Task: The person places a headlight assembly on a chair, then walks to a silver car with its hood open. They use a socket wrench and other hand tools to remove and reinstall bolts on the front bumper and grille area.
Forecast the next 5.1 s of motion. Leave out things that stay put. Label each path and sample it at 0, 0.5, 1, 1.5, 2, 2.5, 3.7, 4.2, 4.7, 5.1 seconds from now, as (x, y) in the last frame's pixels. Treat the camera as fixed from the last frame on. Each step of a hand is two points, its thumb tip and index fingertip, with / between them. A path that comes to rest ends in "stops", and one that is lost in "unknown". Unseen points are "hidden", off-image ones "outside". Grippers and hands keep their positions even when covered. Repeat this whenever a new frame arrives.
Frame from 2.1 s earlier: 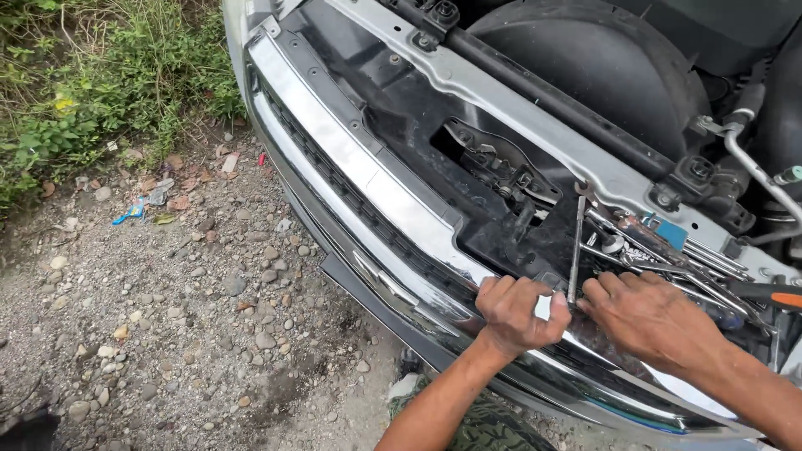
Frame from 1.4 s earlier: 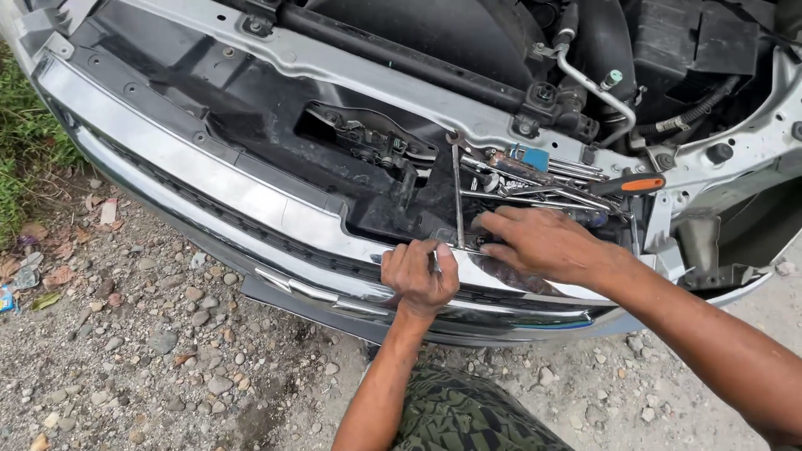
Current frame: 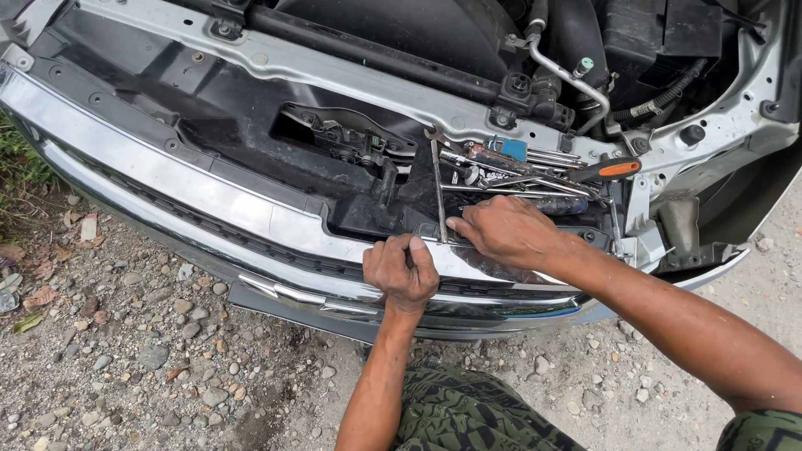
small dark screw: hidden hidden hidden hidden hidden hidden hidden hidden (193, 166) (177, 157)
left hand: (414, 237)/(416, 242) (416, 237)/(417, 243) (415, 235)/(416, 241) (415, 236)/(414, 241) (423, 244)/(420, 251) (409, 246)/(406, 251) (365, 293)/(357, 245) (217, 226)/(232, 193) (148, 138)/(151, 118) (151, 141)/(159, 120)
right hand: (454, 226)/(479, 231) (459, 240)/(476, 231) (458, 237)/(480, 236) (456, 235)/(485, 246) (460, 240)/(475, 235) (457, 231)/(473, 246) (376, 316)/(367, 295) (264, 259)/(263, 232) (188, 166)/(202, 158) (168, 161)/(187, 159)

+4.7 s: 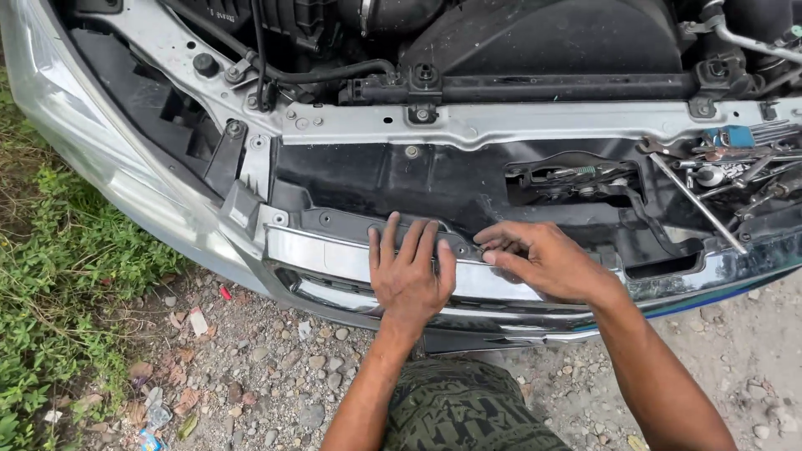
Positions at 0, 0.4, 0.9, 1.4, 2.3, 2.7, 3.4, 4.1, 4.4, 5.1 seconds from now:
small dark screw: (482, 251) (458, 249) (454, 245) (456, 250) (448, 245) (456, 247) (478, 246) (483, 248) (474, 246) (436, 252)
left hand: (443, 241)/(434, 221) (434, 242)/(432, 219) (431, 240)/(430, 220) (434, 240)/(426, 215) (437, 240)/(437, 216) (434, 241)/(436, 219) (432, 236)/(438, 220) (463, 254)/(454, 237) (444, 257)/(439, 250) (427, 267)/(420, 261)
right hand: (487, 254)/(477, 239) (467, 256)/(461, 245) (462, 252)/(460, 239) (467, 253)/(466, 237) (455, 251)/(469, 238) (466, 256)/(453, 242) (461, 247)/(454, 235) (466, 250)/(469, 240) (463, 254)/(453, 240) (460, 252)/(450, 235)

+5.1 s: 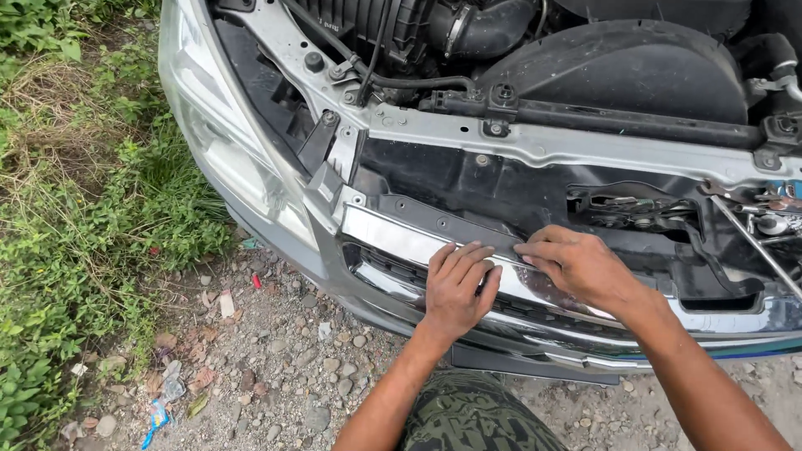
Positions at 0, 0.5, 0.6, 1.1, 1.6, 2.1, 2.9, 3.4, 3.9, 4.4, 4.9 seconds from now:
small dark screw: (519, 253) (521, 248) (533, 244) hidden hidden hidden hidden (522, 245) stops
small dark screw: hidden hidden hidden hidden hidden hidden outside (643, 60) (469, 201) (442, 222) (443, 224)
left hand: (498, 271)/(493, 264) (512, 261)/(510, 246) (520, 264)/(517, 243) unknown
right hand: (530, 262)/(521, 246) (522, 253)/(525, 252) (530, 253)/(529, 246) (678, 80)/(673, 74) outside outside outside (656, 52)/(626, 62) (477, 205)/(473, 195) (449, 226)/(453, 216) (450, 231)/(452, 218)

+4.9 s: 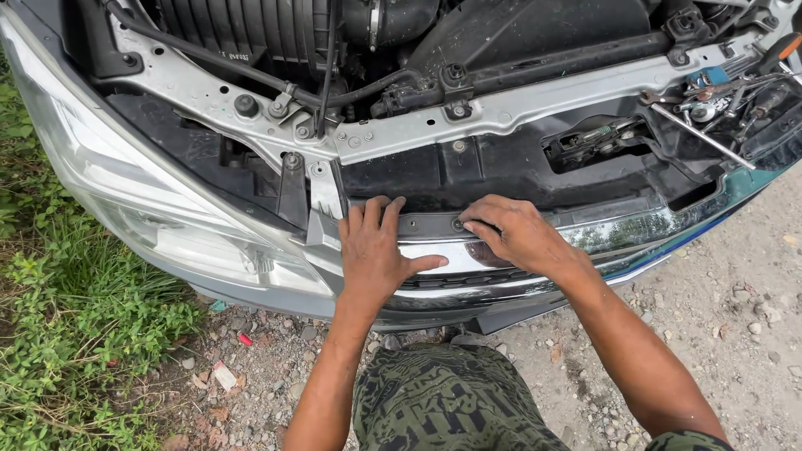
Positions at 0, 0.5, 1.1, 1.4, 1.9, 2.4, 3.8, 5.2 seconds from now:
small dark screw: (459, 224) (456, 220) (450, 219) (449, 215) (445, 211) (456, 216) (452, 215) hidden
left hand: (446, 260)/(401, 202) (433, 239)/(387, 221) (417, 215)/(382, 220) (416, 212)/(380, 219) (459, 230)/(443, 209) (458, 230)/(444, 222) (451, 227)/(445, 212) (425, 264)/(384, 230)
right hand: (469, 228)/(464, 216) (457, 226)/(463, 220) (455, 229)/(446, 217) (450, 222)/(454, 214) (445, 218)/(464, 214) (461, 224)/(463, 218) (457, 220)/(465, 210) (434, 266)/(421, 250)

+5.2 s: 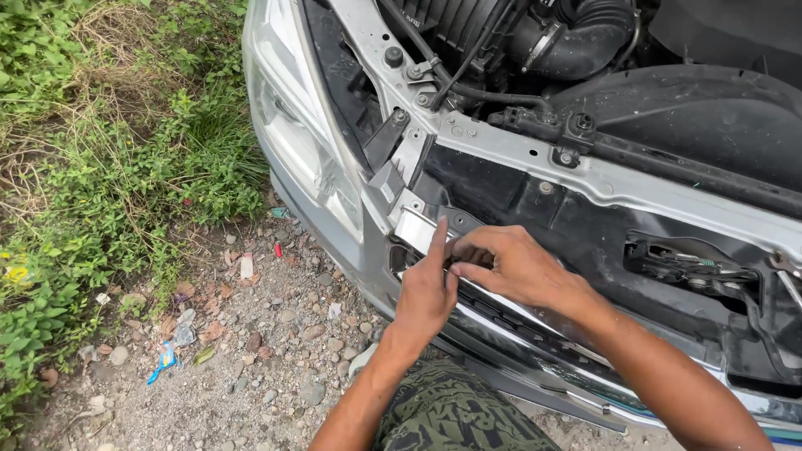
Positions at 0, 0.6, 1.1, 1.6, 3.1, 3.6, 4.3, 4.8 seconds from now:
small dark screw: (451, 263) (472, 217) (451, 213) (458, 218) (458, 220) (457, 215) (461, 218) (456, 213)
left hand: (453, 268)/(438, 217) (446, 251)/(426, 227) (433, 238)/(436, 220) (436, 235)/(441, 221) (465, 231)/(458, 223) stops
right hand: (458, 271)/(457, 253) (473, 216)/(472, 209) (468, 224)/(456, 208) (474, 231)/(462, 219) (461, 226)/(473, 216) (475, 223)/(473, 215) (462, 223)/(476, 218) (471, 226)/(470, 216)

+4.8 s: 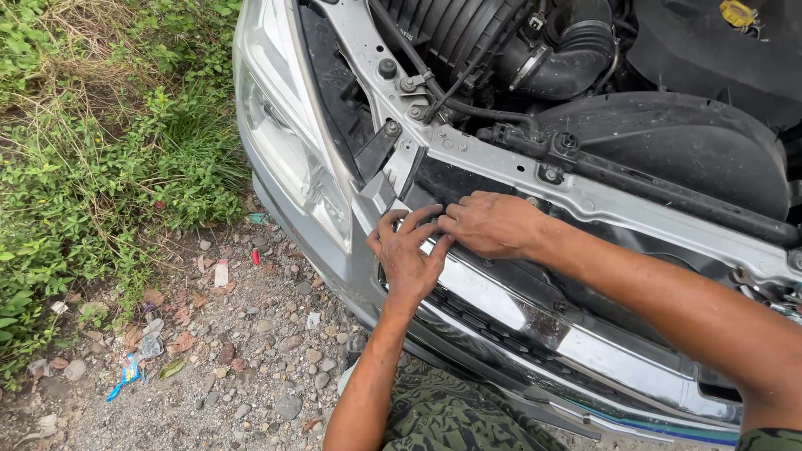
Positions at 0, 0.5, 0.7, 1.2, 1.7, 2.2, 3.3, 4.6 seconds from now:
small dark screw: (442, 223) (446, 225) (452, 227) (449, 228) (445, 227) (452, 234) (452, 239) hidden
left hand: (452, 240)/(446, 226) (450, 238)/(445, 225) (450, 237)/(444, 227) (447, 246)/(447, 227) (448, 247)/(442, 226) (399, 202)/(401, 196) (394, 205)/(399, 198) (643, 211)/(642, 191)
right hand: (457, 236)/(456, 226) (446, 224)/(461, 229) (452, 232)/(469, 232) (447, 232)/(466, 244) (446, 232)/(465, 248) (448, 236)/(472, 244) (454, 245)/(464, 242) (723, 129)/(722, 125)

